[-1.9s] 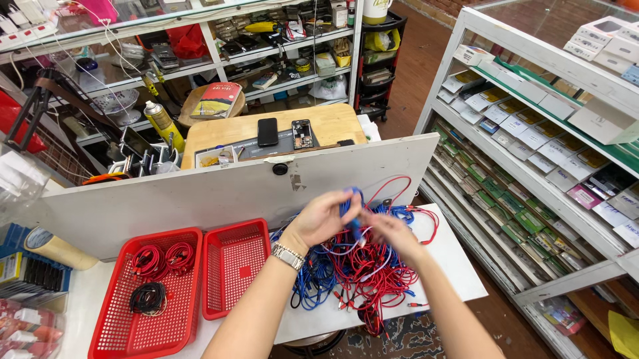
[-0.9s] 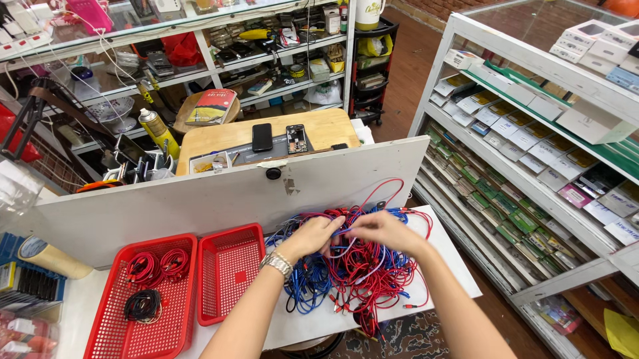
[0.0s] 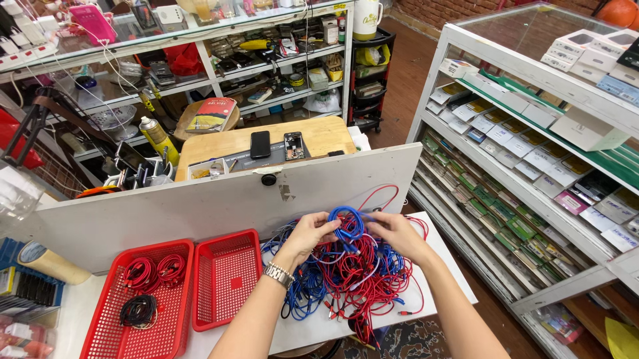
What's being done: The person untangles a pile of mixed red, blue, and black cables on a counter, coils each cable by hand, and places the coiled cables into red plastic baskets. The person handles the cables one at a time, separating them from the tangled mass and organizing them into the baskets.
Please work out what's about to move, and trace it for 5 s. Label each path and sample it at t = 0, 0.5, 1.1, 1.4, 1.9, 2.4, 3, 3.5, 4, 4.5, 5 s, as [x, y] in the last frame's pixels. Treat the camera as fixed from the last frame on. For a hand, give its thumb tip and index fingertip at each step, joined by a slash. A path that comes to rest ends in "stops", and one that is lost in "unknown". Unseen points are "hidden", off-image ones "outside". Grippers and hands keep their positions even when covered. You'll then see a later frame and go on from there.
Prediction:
blue cable: [346, 224] [356, 219] [364, 220] [367, 221] [353, 224] [344, 240] [239, 255] [234, 262] [221, 260] stops
red multi-head cable: hidden hidden hidden hidden hidden hidden hidden hidden hidden [321, 220] [345, 164]
left hand: [337, 222]/[340, 223] [348, 221]/[349, 217] [358, 229]/[354, 224] [358, 226]/[354, 222] [346, 234]/[343, 228] [345, 245]/[340, 232] [239, 250]/[230, 245] [230, 279]/[221, 272] [255, 244]/[256, 238] [308, 231]/[308, 226] [324, 187]/[322, 184]
right hand: [370, 225]/[362, 220] [366, 236]/[366, 231] [361, 234]/[361, 235] [362, 229]/[382, 220] [351, 233]/[362, 221] [344, 233]/[346, 233] [254, 253]/[252, 250] [243, 263]/[244, 261] [272, 237]/[276, 236] [331, 223]/[337, 220] [373, 144]/[377, 142]

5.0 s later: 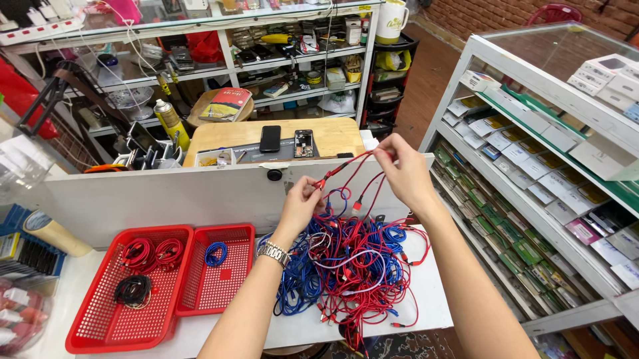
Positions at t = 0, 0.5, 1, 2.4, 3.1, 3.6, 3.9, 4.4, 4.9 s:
red multi-head cable: [345, 170] [363, 173] [407, 185] [323, 213] [328, 217] [346, 228] [335, 221] [292, 202] [333, 223]
left hand: [323, 191]/[321, 188] [324, 198]/[324, 193] [374, 220]/[375, 227] [302, 193]/[309, 191] [304, 199]/[312, 198] [269, 202]/[283, 206] [319, 203]/[332, 212] [288, 190]/[298, 196] [293, 200]/[299, 204]
right hand: [376, 152]/[380, 151] [416, 158]/[421, 161] [468, 163]/[460, 166] [345, 219]/[339, 215] [408, 247]/[407, 237] [435, 242]/[424, 239] [366, 244]/[366, 227] [424, 251]/[426, 248] [373, 228]/[370, 239]

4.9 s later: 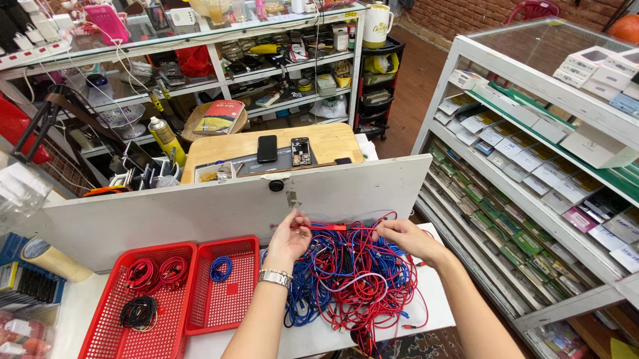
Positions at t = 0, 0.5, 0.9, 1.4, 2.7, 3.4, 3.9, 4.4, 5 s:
red multi-head cable: [336, 228] [349, 229] [365, 195] [345, 217] [334, 202] [355, 230] [338, 202] [358, 237] [373, 234]
left hand: [294, 208]/[300, 213] [341, 217]/[348, 211] [350, 198]/[361, 209] [350, 209]/[351, 221] [354, 209]/[355, 219] [353, 226]/[345, 245] [351, 206]/[349, 212] [356, 231]/[356, 243] [357, 230]/[365, 229]
right hand: [378, 231]/[375, 242] [362, 230]/[356, 235] [406, 202]/[401, 209] [367, 239]/[359, 245] [361, 255]/[355, 262] [377, 235]/[371, 241] [343, 264]/[336, 268] [367, 234]/[355, 228] [390, 234]/[382, 227]

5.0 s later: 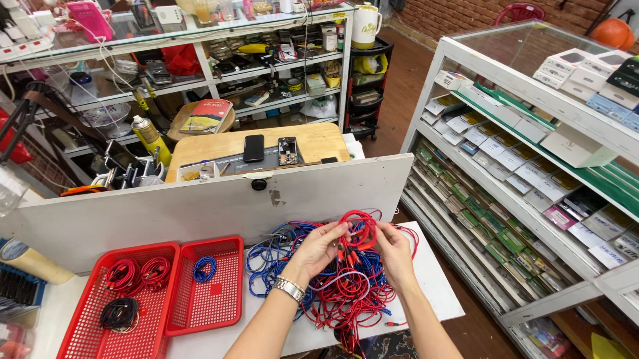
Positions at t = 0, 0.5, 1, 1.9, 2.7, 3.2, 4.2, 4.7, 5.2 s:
red multi-head cable: [356, 230] [359, 247] [323, 243] [155, 262] [164, 258] [163, 267] stops
lavender cable: [353, 273] [353, 273] [353, 273] [353, 273] [353, 273] [353, 273] [354, 225] [328, 195] [369, 176]
left hand: [342, 226]/[350, 225] [354, 242]/[356, 240] [314, 239]/[312, 232] [136, 266]/[131, 261] [159, 263]/[148, 260] [238, 237]/[239, 233] [345, 245]/[345, 241] [323, 183]/[332, 183] [289, 243]/[287, 232]
right hand: [374, 231]/[368, 225] [361, 250]/[357, 248] [336, 241]/[331, 232] [179, 255]/[180, 252] [182, 256]/[181, 242] [251, 230]/[254, 227] [358, 223]/[362, 224] [309, 218]/[307, 234] [393, 142]/[373, 157]

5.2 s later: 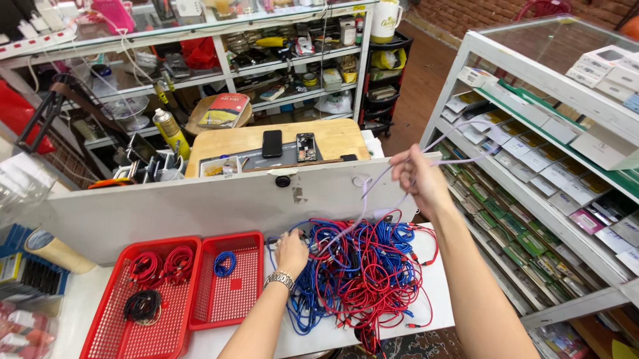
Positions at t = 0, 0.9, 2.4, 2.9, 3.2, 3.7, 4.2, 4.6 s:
lavender cable: [391, 179] [390, 261] [374, 204] [363, 212] [331, 229] [362, 236] [356, 248] [330, 198]
left hand: [303, 243]/[300, 232] [376, 229]/[369, 229] [347, 224]/[356, 226] [347, 210]/[358, 226] [328, 182]/[346, 184] [349, 216]/[360, 233] [356, 240]/[364, 263] [339, 193]/[347, 188]
right hand: [416, 143]/[395, 159] [399, 234]/[414, 240] [407, 228]/[397, 225] [399, 204]/[397, 196] [337, 270]/[326, 278] [387, 224]/[381, 225] [381, 237]/[380, 241] [347, 275]/[336, 283]

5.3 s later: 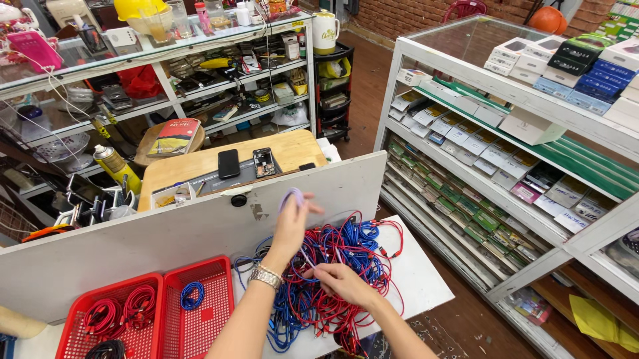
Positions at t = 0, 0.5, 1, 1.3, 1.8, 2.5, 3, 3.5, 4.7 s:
lavender cable: [294, 202] [323, 223] [316, 243] [317, 251] [332, 242] [342, 254] [342, 252] [346, 241] [339, 247]
left hand: [305, 201]/[313, 200] [308, 213]/[318, 226] [320, 237]/[320, 249] [315, 237]/[322, 246] [324, 239]/[321, 241] [338, 241]/[339, 247] [336, 236]/[340, 246] [340, 231]/[336, 233] [328, 242]/[327, 234]
right hand: [318, 272]/[308, 278] [339, 242]/[331, 248] [324, 247]/[325, 238] [328, 244]/[320, 237] [348, 241]/[349, 235] [346, 245]/[349, 242] [356, 255]/[341, 246] [368, 253]/[363, 260] [351, 243]/[342, 249]

